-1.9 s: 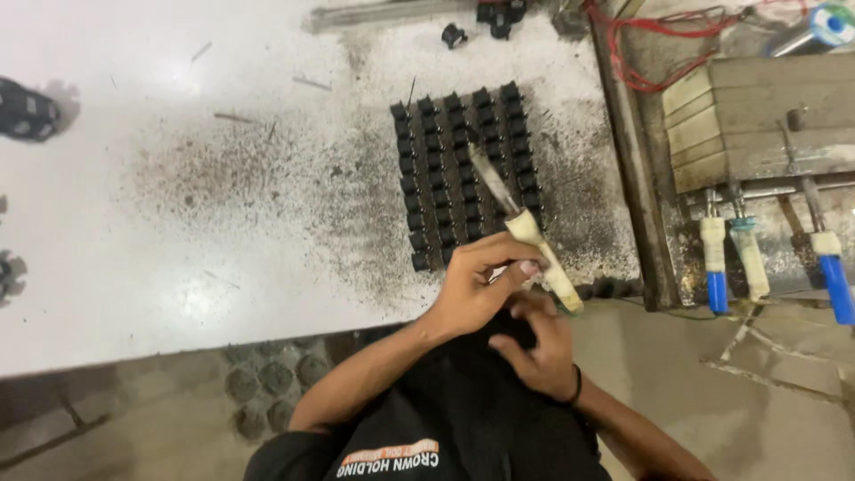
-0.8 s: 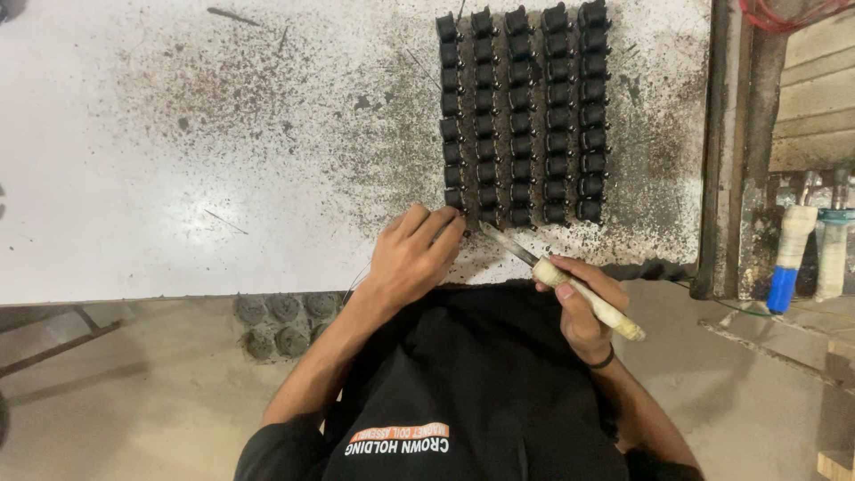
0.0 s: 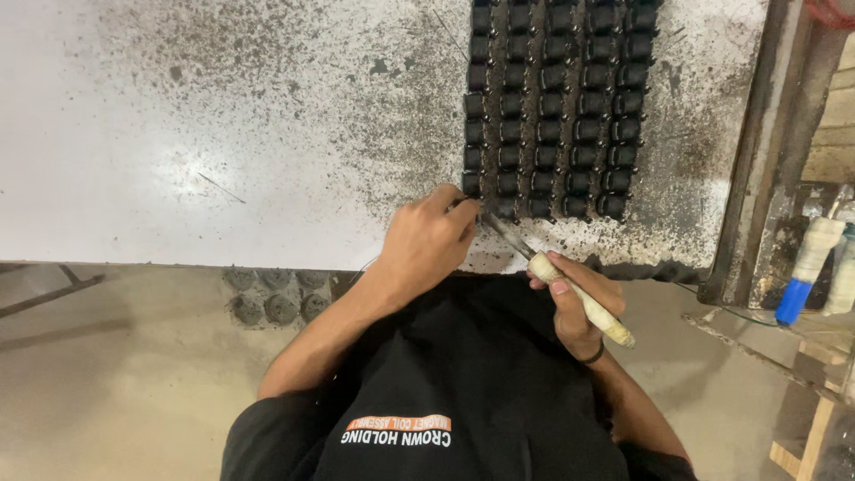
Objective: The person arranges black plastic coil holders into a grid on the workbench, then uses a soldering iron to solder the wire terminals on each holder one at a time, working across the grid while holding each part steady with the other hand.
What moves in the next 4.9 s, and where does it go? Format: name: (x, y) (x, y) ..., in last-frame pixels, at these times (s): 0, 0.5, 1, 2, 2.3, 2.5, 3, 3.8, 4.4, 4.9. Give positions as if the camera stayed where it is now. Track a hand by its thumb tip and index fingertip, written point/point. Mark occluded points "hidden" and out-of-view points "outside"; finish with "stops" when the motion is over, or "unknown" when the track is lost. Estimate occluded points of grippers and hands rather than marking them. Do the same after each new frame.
soldering iron with cream taped handle: (549, 273) (553, 273) (553, 277) (571, 269) (573, 249) (566, 248) (566, 248) (574, 245) (574, 240) (582, 241)
thin solder wire: (367, 263) (370, 263) (373, 263) (351, 252) (341, 247) (363, 257) (368, 254) hidden hidden hidden
left hand: (468, 222)/(473, 211) (461, 225)/(475, 212) (469, 229)/(473, 213) (463, 221)/(471, 206) (441, 195)/(457, 173) (453, 198)/(474, 177) (472, 205)/(479, 189) (462, 203)/(480, 186) (474, 192)/(476, 184) (471, 188)/(470, 184)
right hand: (559, 282)/(551, 254) (566, 280)/(555, 253) (557, 284)/(554, 257) (589, 276)/(574, 248) (594, 258)/(590, 235) (579, 256)/(575, 237) (585, 259)/(589, 238) (592, 255)/(592, 236) (590, 250)/(594, 230) (595, 250)/(592, 229)

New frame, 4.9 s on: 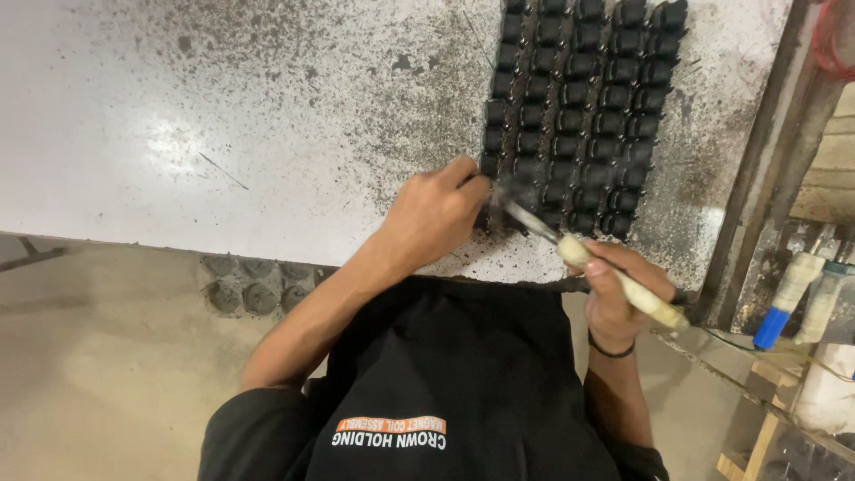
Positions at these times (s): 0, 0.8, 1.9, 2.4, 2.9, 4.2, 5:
soldering iron with cream taped handle: (583, 257) (574, 234) (571, 239) (578, 234) (588, 211) (582, 200) (603, 183)
thin solder wire: hidden hidden hidden hidden (533, 134) hidden (551, 111)
left hand: (480, 194)/(479, 190) (487, 182)/(491, 171) (484, 184)/(492, 170) (484, 175)/(491, 165) (473, 158)/(493, 144) (481, 152)/(490, 148) (487, 124)/(514, 118)
right hand: (595, 267)/(593, 245) (603, 245)/(586, 225) (594, 254)/(582, 234) (605, 248)/(595, 230) (622, 227)/(608, 207) (610, 211)/(597, 191) (640, 192)/(624, 172)

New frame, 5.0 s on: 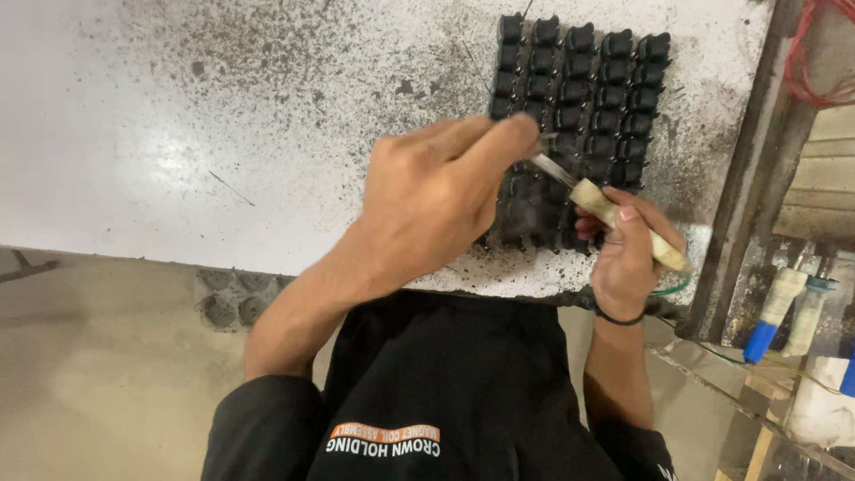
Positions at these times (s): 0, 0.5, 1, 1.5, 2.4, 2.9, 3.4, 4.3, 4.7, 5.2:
soldering iron with cream taped handle: (594, 202) (575, 191) (581, 189) (579, 189) (585, 168) (581, 172) (582, 171) (583, 168) (583, 168) (586, 153)
thin solder wire: (545, 136) hidden hidden hidden (592, 25) hidden hidden hidden hidden hidden
left hand: (485, 147)/(510, 142) (483, 142)/(494, 135) (488, 137)/(495, 137) (488, 149)/(491, 144) (520, 65)/(546, 45) (492, 114)/(500, 112) (498, 114)/(503, 111) (497, 112)/(501, 110) (499, 107)/(501, 108) (497, 42)/(533, 27)
right hand: (630, 210)/(614, 191) (603, 201)/(589, 182) (609, 198)/(593, 182) (608, 197)/(592, 182) (615, 177)/(601, 161) (609, 178)/(595, 162) (611, 179)/(595, 163) (613, 175)/(600, 159) (611, 174)/(597, 158) (615, 159)/(600, 142)

